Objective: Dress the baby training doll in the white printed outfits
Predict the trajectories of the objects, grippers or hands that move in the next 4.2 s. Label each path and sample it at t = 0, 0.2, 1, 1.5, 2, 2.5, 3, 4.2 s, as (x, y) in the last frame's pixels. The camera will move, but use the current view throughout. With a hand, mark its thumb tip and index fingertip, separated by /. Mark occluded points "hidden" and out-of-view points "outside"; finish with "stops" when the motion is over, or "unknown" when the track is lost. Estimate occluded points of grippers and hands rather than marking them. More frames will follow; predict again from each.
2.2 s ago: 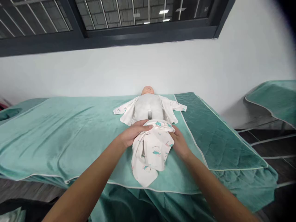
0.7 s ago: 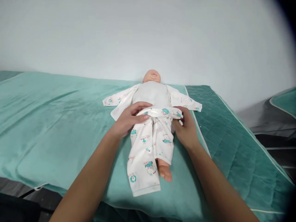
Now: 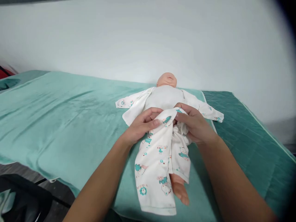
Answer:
white printed baby pants: (163, 154) (163, 153) (164, 156) (167, 149) (162, 147) (166, 146) (166, 163) (165, 197)
left hand: (161, 120)/(164, 114) (155, 119)/(158, 105) (152, 114)/(152, 103) (166, 128)/(166, 111) (155, 113)/(159, 113) (162, 124)/(160, 122) (155, 143)/(154, 144) (140, 195)/(142, 192)
right hand: (172, 115)/(174, 117) (169, 122)/(172, 120) (166, 139)/(162, 132) (173, 114)/(170, 112) (169, 148)/(155, 126) (168, 120)/(168, 117) (161, 137)/(161, 136) (162, 158)/(162, 157)

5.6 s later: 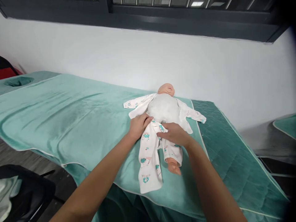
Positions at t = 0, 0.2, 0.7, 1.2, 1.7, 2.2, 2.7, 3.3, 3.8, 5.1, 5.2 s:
white printed baby pants: (156, 148) (157, 149) (158, 142) (159, 139) (160, 139) (160, 141) (160, 139) (160, 140) (161, 140) (161, 135) (161, 135)
left hand: (152, 117)/(150, 120) (145, 123)/(142, 126) (144, 127)/(141, 131) (144, 120)/(144, 122) (152, 114)/(152, 115) (151, 121)/(153, 118) (149, 116)/(147, 117) (149, 115)/(151, 114) (148, 115)/(151, 115) (151, 105)/(149, 107) (150, 106)/(149, 107)
right hand: (158, 133)/(161, 135) (159, 129)/(161, 131) (160, 128)/(159, 129) (162, 123)/(167, 125) (162, 121)/(164, 124) (164, 121)/(164, 122) (162, 122)/(163, 122) (174, 120)/(176, 124) (175, 129)/(176, 128) (176, 108)/(176, 110) (176, 108)/(177, 111)

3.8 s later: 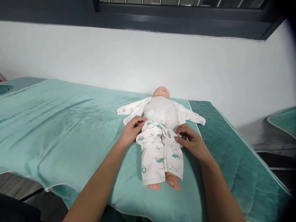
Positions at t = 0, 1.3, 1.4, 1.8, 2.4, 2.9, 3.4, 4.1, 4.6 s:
white printed baby pants: (161, 150) (160, 144) stops
left hand: (145, 123)/(148, 123) (147, 112)/(145, 114) (147, 112)/(145, 114) (134, 108)/(136, 105) (135, 98)/(135, 102) (134, 101)/(130, 107) (130, 110)/(129, 111) (135, 100)/(135, 103) (131, 100)/(133, 101)
right hand: (176, 137)/(177, 136) (174, 112)/(175, 115) (175, 112)/(175, 115) (180, 115)/(182, 115) (181, 114)/(182, 117) (187, 113)/(188, 115) (194, 113)/(195, 112) (188, 116)/(186, 111) (182, 116)/(185, 109)

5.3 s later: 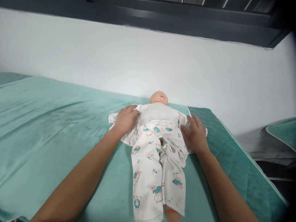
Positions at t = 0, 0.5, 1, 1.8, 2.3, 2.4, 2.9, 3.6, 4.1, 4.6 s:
left hand: (134, 116)/(139, 113) (133, 118)/(139, 117) (151, 121)/(152, 122) (147, 114)/(143, 119) (141, 126)/(142, 126) (140, 128)/(141, 127) (140, 132)/(138, 127) (140, 133)/(140, 130) (141, 131)/(141, 129) (143, 131)/(146, 125)
right hand: (182, 126)/(185, 117) (182, 126)/(182, 127) (178, 130)/(178, 131) (178, 130)/(179, 135) (178, 139)/(178, 137) (178, 139)/(178, 138) (177, 139)/(177, 138) (176, 142)/(179, 141) (174, 137)/(174, 134) (175, 138)/(174, 133)

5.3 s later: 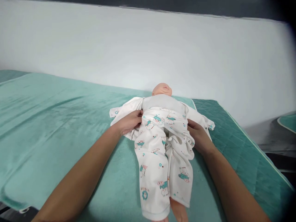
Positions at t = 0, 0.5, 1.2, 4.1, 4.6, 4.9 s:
left hand: (145, 124)/(149, 117) (145, 127)/(151, 117) (151, 125)/(152, 117) unknown

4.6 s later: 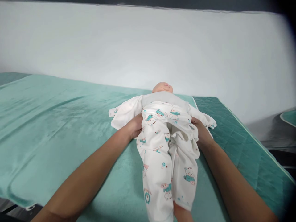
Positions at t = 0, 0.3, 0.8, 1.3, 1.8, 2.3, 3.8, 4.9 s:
white printed baby pants: (167, 152) (166, 153) (166, 153) (165, 152) (165, 153) (164, 155) (164, 144) (163, 141)
right hand: (180, 122)/(176, 118) (179, 122)/(175, 118) (180, 123)/(176, 118) (180, 125)/(179, 121) (186, 117)/(187, 117) (182, 123)/(184, 121) (173, 106)/(175, 108) (176, 111)/(172, 103)

